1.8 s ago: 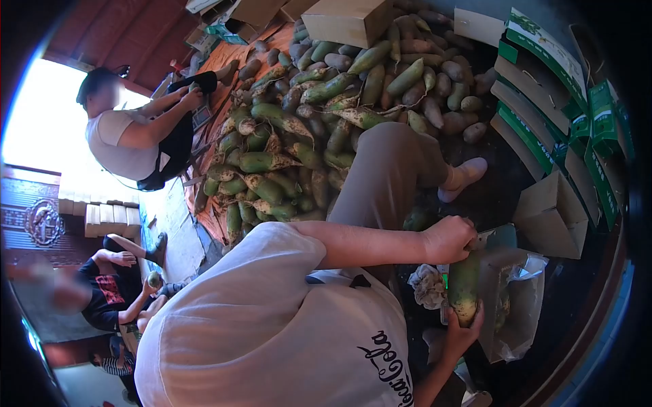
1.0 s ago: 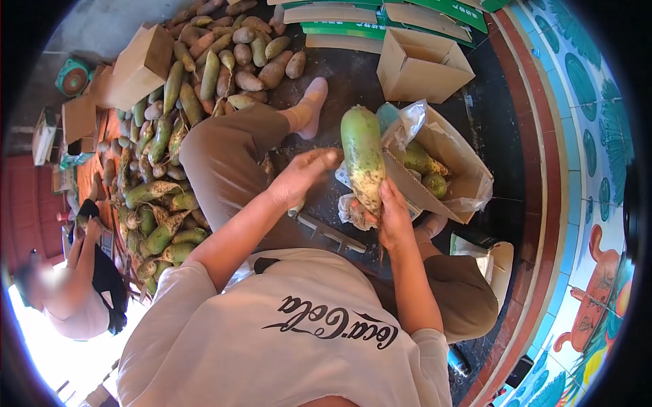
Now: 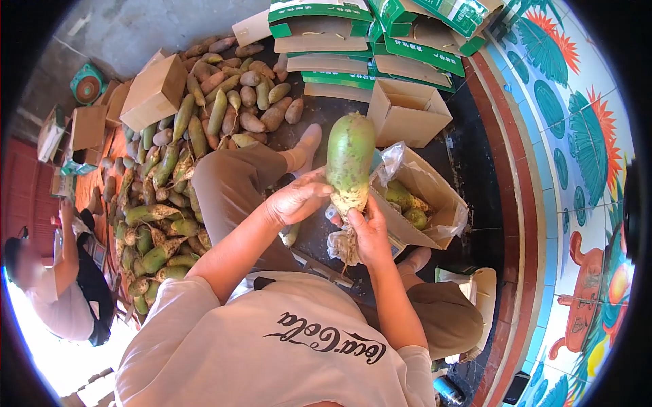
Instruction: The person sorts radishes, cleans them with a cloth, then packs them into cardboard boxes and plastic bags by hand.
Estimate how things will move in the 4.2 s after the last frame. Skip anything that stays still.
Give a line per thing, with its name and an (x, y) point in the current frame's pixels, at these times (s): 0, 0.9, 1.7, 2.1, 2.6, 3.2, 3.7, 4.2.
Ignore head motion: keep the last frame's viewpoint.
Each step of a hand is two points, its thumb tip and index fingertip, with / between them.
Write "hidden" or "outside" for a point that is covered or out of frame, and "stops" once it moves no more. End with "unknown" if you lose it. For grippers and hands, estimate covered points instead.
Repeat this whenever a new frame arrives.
large green radish: (350, 161) (348, 137) (441, 198) (406, 188) (408, 181) (406, 188) stops
left hand: (329, 190)/(353, 174) (320, 165)/(330, 154) (385, 215)/(396, 200) (379, 229)/(390, 206) (388, 214)/(387, 192) (373, 211)/(375, 190) (359, 188)/(368, 170) (221, 136)/(226, 124)
right hand: (350, 209)/(348, 189) (342, 185)/(346, 165) (454, 222)/(460, 210) (419, 195)/(426, 187) (415, 194)/(411, 187) (411, 200)/(418, 186) (437, 209)/(441, 200) (356, 258)/(358, 248)

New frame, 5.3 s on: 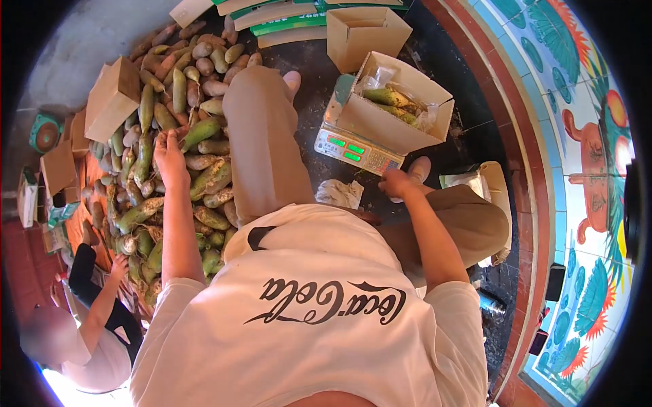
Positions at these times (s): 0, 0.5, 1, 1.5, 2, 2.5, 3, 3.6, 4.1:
clear plastic bag: (397, 102) (397, 102) (400, 104) (405, 98) (409, 96) (408, 94) (418, 94) (413, 93) (414, 97)
left hand: (170, 129)/(178, 129) (209, 54)/(204, 48) (387, 84)/(386, 66) (386, 64)/(389, 63) (392, 69)/(389, 65) (383, 68)/(373, 71) (411, 52)/(409, 58) (413, 59)/(409, 62) (421, 94)/(423, 74)
right hand: (379, 183)/(385, 184) (442, 149)/(444, 152) (423, 123)/(417, 118) (455, 122)/(451, 119) (447, 116)/(450, 116) (451, 96)/(451, 99) (451, 90)/(453, 90) (445, 90)/(444, 86) (439, 93)/(437, 85)

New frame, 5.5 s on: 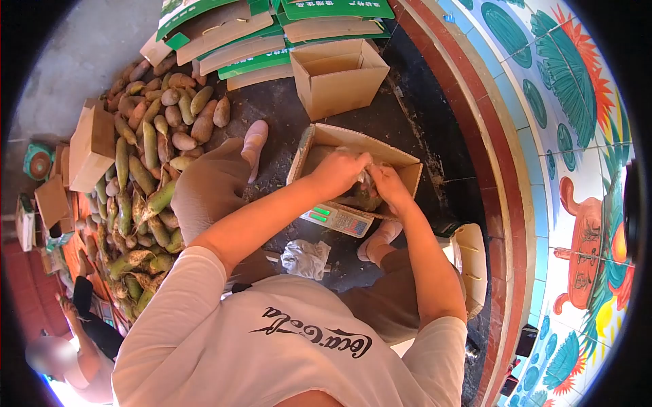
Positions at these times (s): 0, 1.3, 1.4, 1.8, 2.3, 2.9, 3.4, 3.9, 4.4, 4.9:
left hand: (361, 172)/(365, 165) (356, 157)/(351, 158) (371, 169)/(366, 167) (372, 159)/(369, 157) (361, 167)/(360, 171) (360, 166)/(359, 168) (356, 160)/(357, 153) (357, 172)/(348, 155) (355, 174)/(353, 167) (352, 176)/(347, 172)
right hand: (365, 169)/(362, 174) (371, 176)/(366, 169) (368, 183)/(364, 172) (374, 170)/(370, 170) (386, 166)/(388, 165) (368, 171)/(373, 157) (359, 172)/(365, 165) (363, 172)/(364, 165) (361, 173)/(360, 176) (373, 171)/(372, 167)

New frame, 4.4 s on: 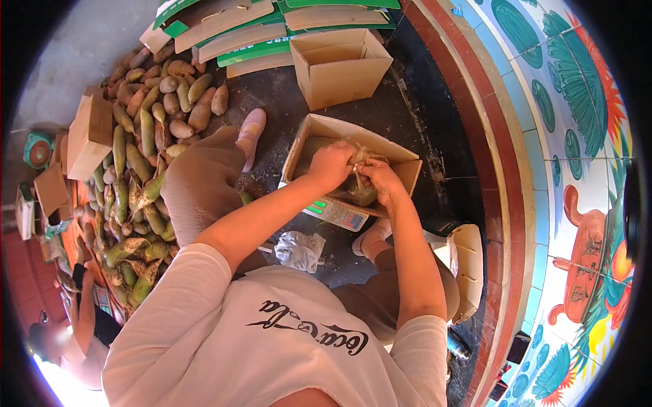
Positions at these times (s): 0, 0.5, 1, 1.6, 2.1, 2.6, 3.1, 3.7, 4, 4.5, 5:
brown cardboard box: (352, 165) (352, 165) (352, 165) (349, 161) (423, 200) (410, 371) (318, 376) (329, 367) hidden hidden hidden
left hand: (350, 168)/(348, 160) (347, 169)/(343, 165) (334, 172)/(334, 161) (309, 183)/(309, 181) (380, 194)/(389, 197) (405, 367)/(406, 369) (418, 369)/(427, 370) (269, 208)/(285, 181) (197, 170)/(197, 153) (171, 186)/(168, 181) (156, 213)/(146, 208)
right hand: (357, 167)/(356, 170) (370, 165)/(368, 162) (378, 158)/(378, 154) (394, 154)/(397, 142) (468, 230)/(473, 230) (415, 402)/(418, 403) (328, 405)/(331, 403) (330, 342)/(336, 341) (327, 352)/(332, 351) (332, 355)/(339, 354) (484, 304)/(490, 296)

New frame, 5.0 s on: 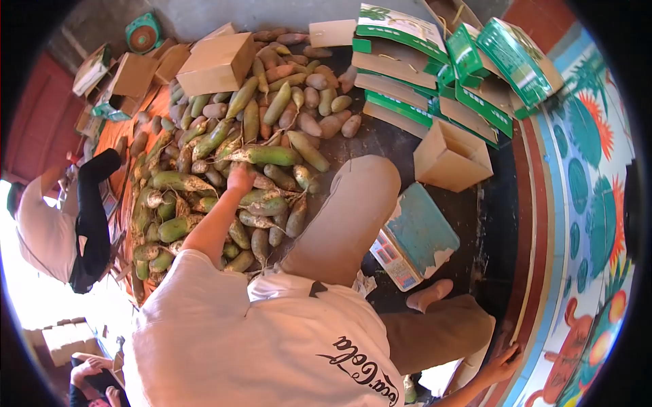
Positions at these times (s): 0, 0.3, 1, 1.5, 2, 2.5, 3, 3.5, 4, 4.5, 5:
brown cardboard box: (332, 34) (332, 34) (332, 34) (332, 34) (333, 27) (296, 24) (357, 89) (386, 122) (395, 137) (425, 143) (464, 231)
brown cardboard box: (216, 64) (216, 64) (216, 64) (216, 64) (216, 64) (216, 64) (216, 64) (238, 51) (293, 59) (332, 84) (370, 97)
left hand: (255, 174)/(246, 164) (238, 109)/(227, 92) (321, 57)/(318, 41) (353, 28)/(358, 19) (343, 31)/(343, 32) (311, 50)/(311, 46) (315, 66)/(314, 54) (274, 95)/(266, 79) (293, 57)/(294, 54) (303, 78)/(294, 77) (361, 101)/(341, 93)
right hand: (516, 347)/(518, 344) (474, 239)/(476, 232) (405, 136)/(407, 130) (402, 163)/(403, 157) (413, 182)/(414, 179) (408, 171)/(407, 164) (379, 116)/(377, 111) (403, 151)/(404, 146) (407, 169)/(406, 168) (440, 194)/(440, 186) (471, 288)/(478, 280)

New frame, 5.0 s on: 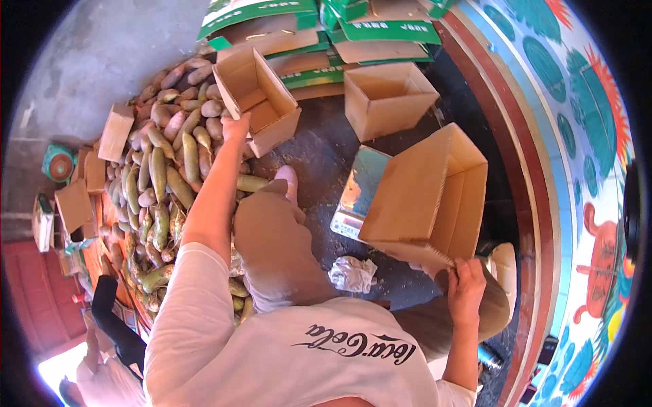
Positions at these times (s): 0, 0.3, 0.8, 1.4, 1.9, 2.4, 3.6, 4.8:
brown cardboard box: (426, 198) (438, 210) (419, 204) (415, 194) stops
brown cardboard box: (258, 100) (268, 106) (276, 107) stops
clear plastic bag: hidden hidden hidden hidden hidden hidden (502, 289) (511, 307)
left hand: (249, 114)/(228, 117) (258, 114)/(246, 121) (221, 138)/(213, 124) (225, 212)/(212, 183) (303, 181)/(298, 156) (223, 198)/(217, 185) (531, 250)/(538, 240) (507, 302)/(518, 292)
right hand: (455, 272)/(459, 262) (436, 249)/(445, 244) (381, 241)/(386, 205) (401, 222)/(407, 218) (370, 267)/(369, 259) (372, 277)/(376, 274) (518, 302)/(514, 305) (515, 311)/(511, 312)

